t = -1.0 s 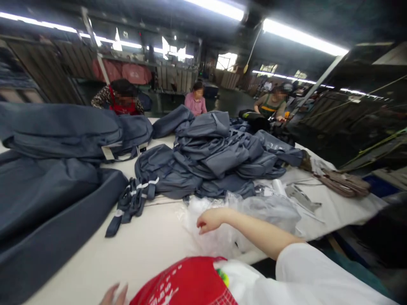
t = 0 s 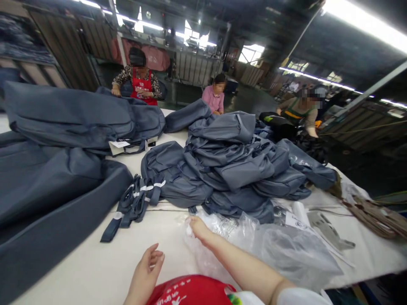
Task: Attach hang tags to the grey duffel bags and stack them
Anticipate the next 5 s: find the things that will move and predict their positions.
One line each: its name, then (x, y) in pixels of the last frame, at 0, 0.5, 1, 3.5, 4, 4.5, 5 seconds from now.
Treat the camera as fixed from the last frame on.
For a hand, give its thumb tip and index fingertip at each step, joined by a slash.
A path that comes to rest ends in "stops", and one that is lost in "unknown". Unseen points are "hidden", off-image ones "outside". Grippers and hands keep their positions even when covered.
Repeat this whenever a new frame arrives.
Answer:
grey duffel bag: (173, 174) (173, 174) (190, 172) (135, 263) (192, 210) (123, 284) (123, 277)
small white packet: (189, 224) hidden hidden (182, 292) (181, 287) (180, 283) (167, 296)
right hand: (187, 223)/(183, 229) (180, 192)/(183, 190) (184, 140)/(189, 147) (165, 284)/(176, 287) (176, 215)/(172, 217) (162, 273)/(169, 269) (149, 280)/(158, 279)

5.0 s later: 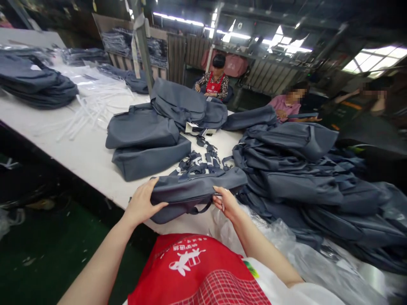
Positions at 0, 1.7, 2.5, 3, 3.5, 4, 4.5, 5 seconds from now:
grey duffel bag: (186, 193) (199, 192) (188, 189) (198, 188) (186, 193) (180, 199) (186, 201) (186, 200)
folded grey strap with white band: hidden hidden (235, 178) (251, 164) (153, 226) (155, 229) (163, 225) (169, 211)
left hand: (164, 197)/(156, 178) (179, 192)/(172, 197) (180, 195)/(175, 195) (199, 221)/(202, 219) (190, 234)/(188, 234) (131, 225)/(138, 228) (140, 230)/(141, 234) (142, 231)/(147, 223)
right hand: (214, 187)/(215, 192) (183, 207)/(187, 207) (232, 180)/(234, 180) (249, 164)/(248, 165) (166, 222)/(164, 222) (167, 231)/(167, 229) (173, 229)/(174, 222) (175, 219)/(171, 219)

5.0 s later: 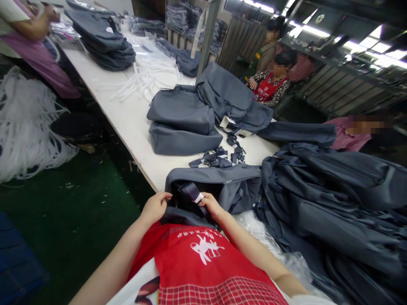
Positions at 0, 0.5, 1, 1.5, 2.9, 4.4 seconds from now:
left hand: (167, 202)/(172, 197) (181, 190)/(184, 193) (186, 197)/(184, 198) unknown
right hand: (198, 204)/(192, 202) (201, 208)/(194, 208) (199, 210)/(198, 204) (184, 214)/(181, 208) (163, 205)/(164, 206) (170, 211)/(173, 210)

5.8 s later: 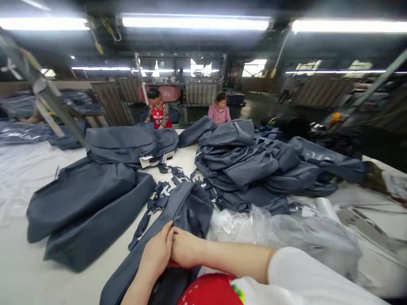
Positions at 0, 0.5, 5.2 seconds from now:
grey duffel bag: (169, 233) (185, 226) (161, 210)
left hand: (170, 234)/(173, 227) (195, 222)/(196, 222) (175, 259)/(176, 255)
right hand: (167, 266)/(171, 255) (205, 220)/(197, 215) unknown

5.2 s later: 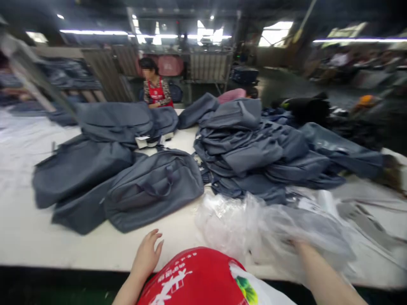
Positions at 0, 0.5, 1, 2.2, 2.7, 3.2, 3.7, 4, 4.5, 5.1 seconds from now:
black and white hang tags with string: hidden hidden hidden (181, 213) (164, 212) (171, 214) (165, 212) (168, 205) (167, 207) (161, 242)
left hand: (160, 240)/(162, 236) (158, 258)/(159, 250) (165, 252)/(166, 248) (179, 217)/(164, 198) (165, 220)/(165, 213) (171, 223)/(172, 216) (158, 210)/(162, 208) (164, 214)/(169, 214) (164, 216)/(169, 222) (150, 222)/(157, 213)

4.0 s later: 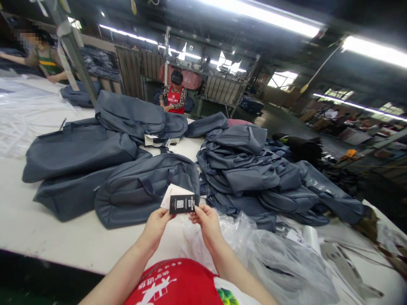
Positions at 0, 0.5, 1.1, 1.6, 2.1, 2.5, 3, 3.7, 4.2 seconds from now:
grey duffel bag: (146, 188) (146, 188) (146, 188) (146, 188) (146, 188) (146, 188) (146, 188) (132, 169) (134, 166)
black and white hang tags with string: (181, 202) (178, 204) (168, 236) (163, 257) (160, 264) (81, 252) (69, 213) (92, 196) (120, 175)
left hand: (177, 209)/(178, 211) (178, 210)/(177, 219) (161, 214)/(166, 208) (159, 229)/(162, 222) (155, 241)/(153, 229) (115, 230)/(119, 224) (86, 209)/(92, 208) (110, 179)/(110, 187) (134, 168)/(136, 171)
right hand: (196, 206)/(195, 212) (184, 212)/(189, 214) (166, 247)/(169, 240) (195, 225)/(196, 226) (163, 254)/(165, 256) (119, 224)/(119, 225) (100, 182)/(102, 178) (143, 167)/(143, 172) (134, 161)/(134, 161)

